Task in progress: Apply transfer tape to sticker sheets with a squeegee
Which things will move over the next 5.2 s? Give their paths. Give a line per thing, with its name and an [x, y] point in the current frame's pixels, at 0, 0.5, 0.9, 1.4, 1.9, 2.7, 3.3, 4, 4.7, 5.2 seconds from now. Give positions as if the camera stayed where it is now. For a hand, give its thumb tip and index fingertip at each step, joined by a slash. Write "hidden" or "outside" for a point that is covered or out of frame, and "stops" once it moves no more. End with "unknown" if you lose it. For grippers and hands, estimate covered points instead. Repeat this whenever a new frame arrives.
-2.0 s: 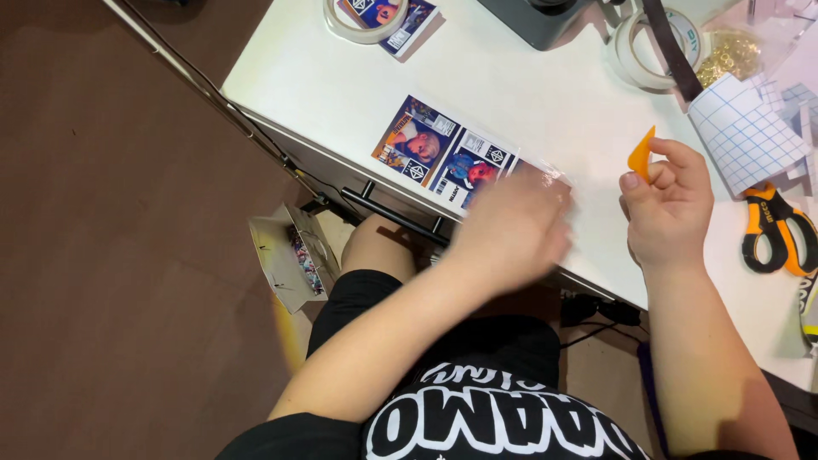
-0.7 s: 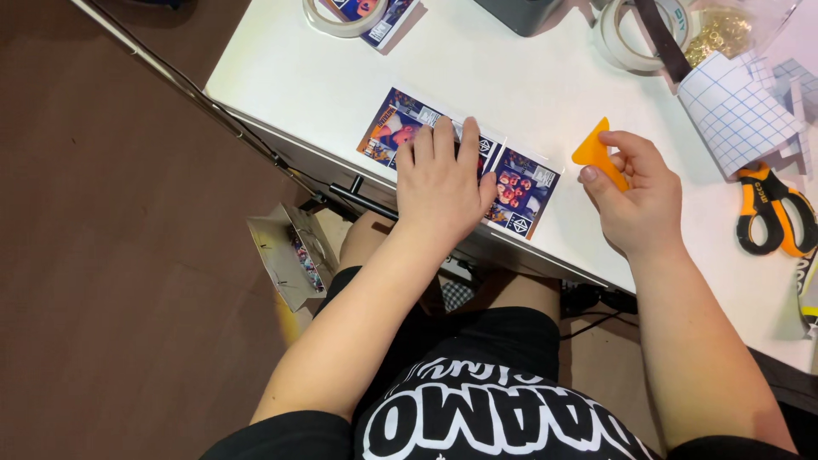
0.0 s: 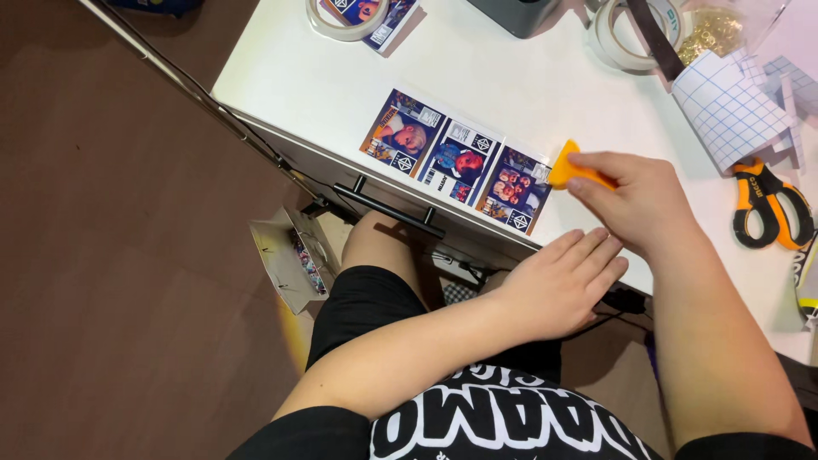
orange plastic squeegee: [582, 172] [524, 156] [554, 173] [533, 172] [528, 211] [410, 161] [532, 223] [376, 150] [368, 147] [565, 205]
strip of three photo stickers: [459, 162] [459, 162] [459, 162] [457, 162] [455, 162] [398, 140] [398, 140] [398, 140] [398, 140] [429, 152]
left hand: [597, 308]/[623, 256] [597, 286]/[618, 263] [442, 139]/[447, 121] [384, 95]/[396, 83] [386, 94]/[392, 81] [391, 175]/[395, 157] [495, 278]/[510, 247] [470, 277]/[479, 265] [445, 266]/[458, 247] [491, 243]/[504, 226]
right hand: [577, 181]/[575, 159] [529, 166]/[526, 159] [553, 182]/[552, 174] [532, 180]/[529, 171] [529, 221]/[525, 210] [420, 173]/[420, 167] [543, 233]/[540, 225] [390, 163]/[392, 160] [384, 160]/[386, 158] [564, 222]/[564, 204]

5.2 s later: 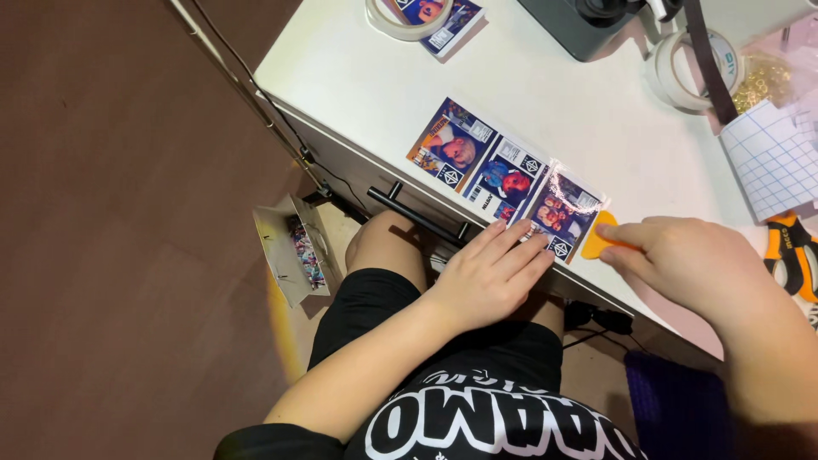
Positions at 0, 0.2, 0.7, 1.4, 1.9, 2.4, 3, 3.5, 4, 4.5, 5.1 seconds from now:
orange plastic squeegee: [605, 236] [592, 215] [450, 126] [605, 190] [684, 185] [675, 182] [673, 181] [681, 203] stops
strip of three photo stickers: [506, 180] [506, 179] [496, 180] [509, 183] [515, 183] [518, 184] [540, 197] [622, 204] [541, 174] [504, 186] [472, 186]
left hand: [533, 270]/[548, 254] [534, 270]/[549, 254] [531, 267]/[546, 255] [455, 163]/[423, 124] [454, 158]/[417, 118] [446, 133]/[412, 112] [472, 132]/[460, 149] [473, 150]/[480, 159] [399, 179]/[439, 183] [506, 212]/[513, 216] [481, 211]/[489, 213]
right hand: [604, 254]/[600, 235] [588, 229]/[586, 208] [457, 137]/[454, 128] [601, 200]/[595, 186] [674, 200]/[683, 178] [673, 198]/[675, 191] [672, 200]/[671, 194] [629, 234]/[627, 198] [592, 214]/[620, 175] [575, 229]/[597, 192] [579, 225]/[604, 187]

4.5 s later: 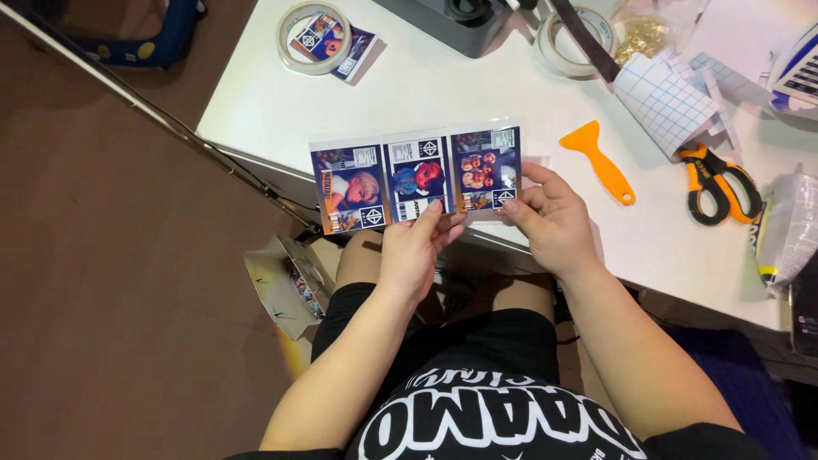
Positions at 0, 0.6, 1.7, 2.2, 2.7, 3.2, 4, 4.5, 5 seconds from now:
strip of three photo stickers: [417, 176] [393, 183] [285, 183] [277, 201] [282, 204] [280, 200] [294, 192] stops
curled grid-printed transfer tape sheet: [665, 105] [665, 105] [665, 105] [665, 105] [665, 105] [665, 105] [665, 105] [662, 96] [791, 86]
left hand: [437, 202]/[448, 205] [416, 206]/[426, 207] [326, 188]/[330, 190] [310, 202]/[323, 202] [312, 204]/[329, 208] [317, 215]/[336, 210] [448, 261]/[453, 252] [455, 271]/[459, 263] [461, 270]/[467, 262]
right hand: [505, 204]/[518, 168] [506, 200]/[520, 161] [422, 198]/[418, 172] [346, 181]/[347, 143] [326, 152]/[315, 121] [319, 125]/[296, 88] [677, 141]/[684, 132] [644, 145]/[662, 138] outside

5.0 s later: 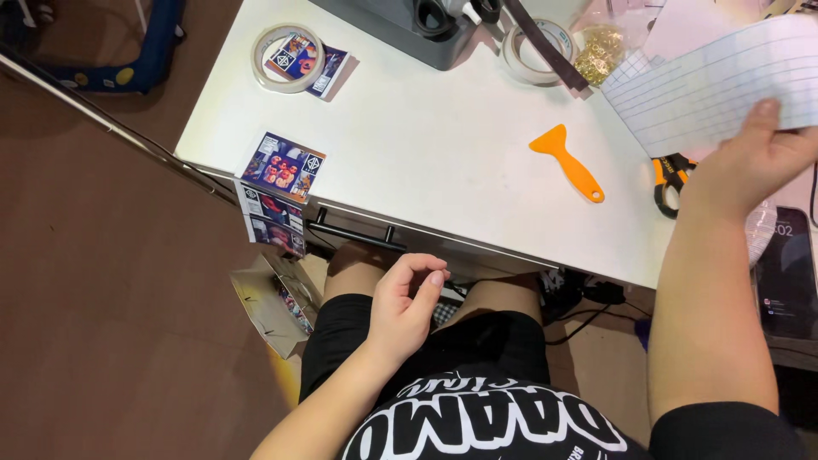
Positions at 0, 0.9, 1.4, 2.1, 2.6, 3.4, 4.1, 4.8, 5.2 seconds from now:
curled grid-printed transfer tape sheet: [729, 84] [485, 227] [403, 240] [417, 206] [410, 210] [416, 200] [417, 198] [426, 196] [447, 188]
left hand: [438, 274]/[444, 266] [440, 290]/[438, 280] [419, 272]/[431, 264] [449, 262]/[462, 238] [454, 260]/[465, 232] [458, 256]/[463, 224] [460, 256]/[466, 223] [464, 254]/[470, 222] [473, 261]/[480, 231]
right hand: [762, 103]/[791, 90] [500, 289]/[502, 281] [441, 297]/[447, 281] [472, 254]/[478, 237] [476, 244]/[480, 239] [477, 237]/[475, 238] [480, 242]/[481, 240] [482, 243]/[480, 244] [488, 248]/[481, 252]

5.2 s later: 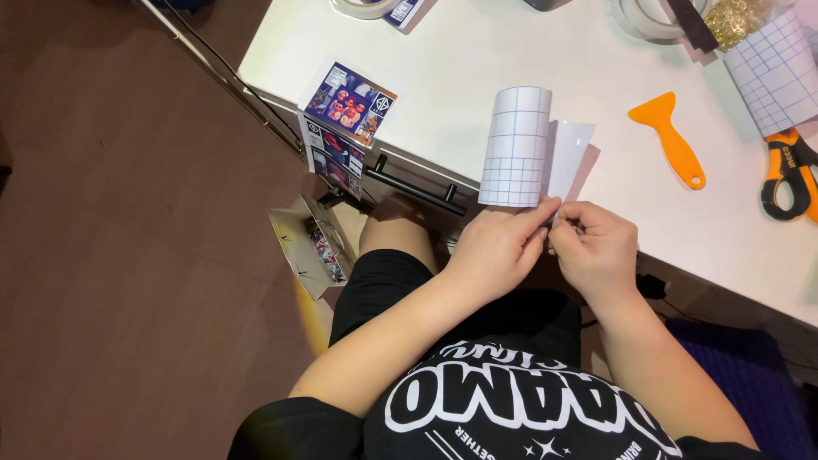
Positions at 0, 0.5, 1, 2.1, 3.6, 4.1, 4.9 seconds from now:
curled grid-printed transfer tape sheet: [525, 148] [555, 144] [557, 145] [547, 146] [563, 157] [574, 161] [574, 166]
left hand: [543, 233]/[557, 201] [541, 227]/[566, 199] [542, 232]/[565, 202] [554, 234]/[570, 204] [556, 233]/[577, 216] [567, 232]/[578, 221] [564, 234]/[571, 223]
right hand: [559, 221]/[551, 224] [551, 221]/[550, 216] [557, 216]/[558, 212] [570, 217]/[568, 211] [571, 225]/[573, 220] [572, 229]/[574, 225] [565, 233]/[566, 233]

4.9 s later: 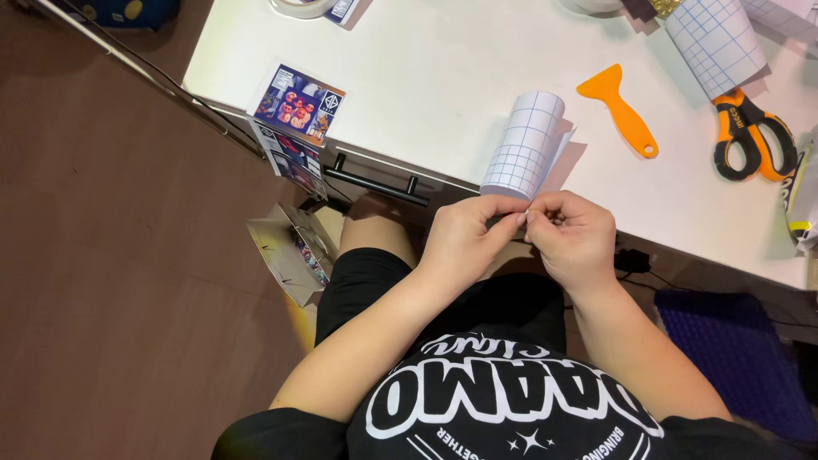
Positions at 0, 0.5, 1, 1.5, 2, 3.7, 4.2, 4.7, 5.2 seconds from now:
curled grid-printed transfer tape sheet: [527, 146] [528, 146] [530, 145] [543, 159] [533, 154] hidden hidden hidden hidden
clear adhesive film: hidden hidden hidden hidden hidden [277, 95] [481, 142] [537, 100] [499, 128]
left hand: [522, 215]/[528, 202] [523, 216]/[530, 206] [520, 219]/[518, 219] [545, 226]/[535, 210] [538, 209]/[537, 212] [111, 117]/[147, 160] [321, 107]/[341, 158] [378, 71]/[398, 105] [382, 96]/[396, 122]
right hand: [527, 214]/[527, 213] [531, 213]/[531, 215] [530, 215]/[533, 221] [542, 216]/[548, 227] [540, 216]/[553, 217] unknown

